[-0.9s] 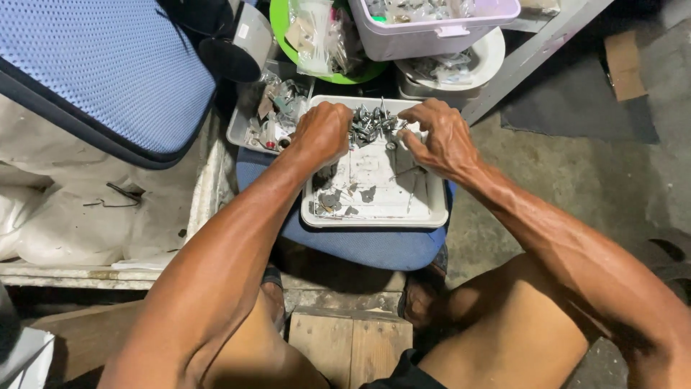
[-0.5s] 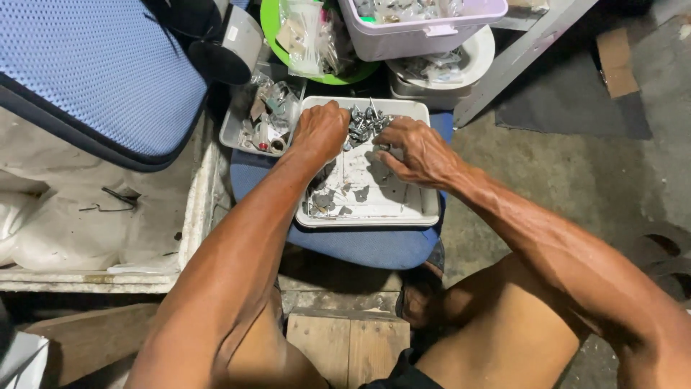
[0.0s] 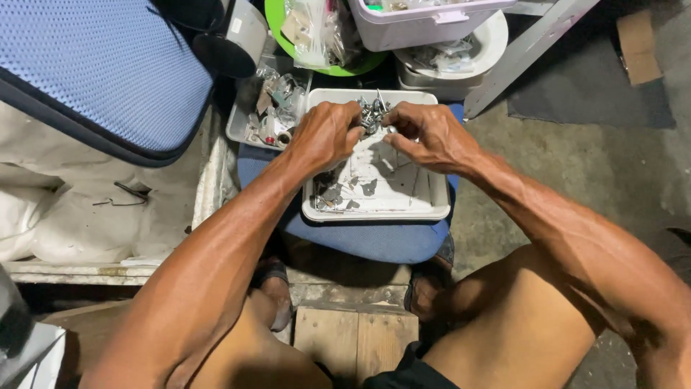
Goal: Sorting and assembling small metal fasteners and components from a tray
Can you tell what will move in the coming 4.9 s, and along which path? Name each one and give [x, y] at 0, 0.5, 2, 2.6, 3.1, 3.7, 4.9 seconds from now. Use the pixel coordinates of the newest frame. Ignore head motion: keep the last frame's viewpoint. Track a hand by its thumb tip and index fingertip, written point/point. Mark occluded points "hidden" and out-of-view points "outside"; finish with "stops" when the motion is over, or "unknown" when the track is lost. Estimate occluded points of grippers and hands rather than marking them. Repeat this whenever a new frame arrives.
small silver metal fastener: hidden hidden [396, 121] [398, 118] [387, 122] [383, 130] [365, 132]
left hand: [356, 135]/[353, 134] [371, 131]/[371, 123] [390, 121]/[391, 114] [394, 118]/[392, 111] [392, 119]/[380, 124] [386, 134]/[376, 139] [349, 154]/[353, 150]
right hand: [389, 140]/[387, 125] [392, 138]/[392, 127] [405, 123]/[397, 122] [405, 124]/[403, 129] [389, 128]/[392, 120] [381, 138]/[381, 114] [365, 136]/[359, 122]

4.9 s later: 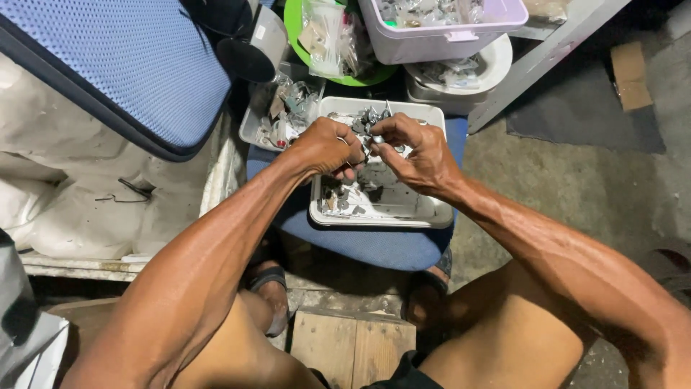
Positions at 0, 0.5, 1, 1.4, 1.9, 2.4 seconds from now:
small silver metal fastener: [377, 139] [377, 137] [374, 117] [387, 110] [404, 140] [401, 148]
bent metal wire clip: [360, 149] [360, 148] [365, 121] [368, 108] hidden hidden
left hand: [358, 161]/[362, 157] [356, 157]/[361, 155] [364, 129]/[367, 127] [373, 113]/[377, 109] [373, 124]/[380, 128] [360, 153]/[361, 148]
right hand: [377, 144]/[372, 129] [379, 142]/[371, 128] [382, 125]/[375, 120] [395, 108]/[386, 103] [409, 149]/[414, 140] [408, 150]/[408, 142]

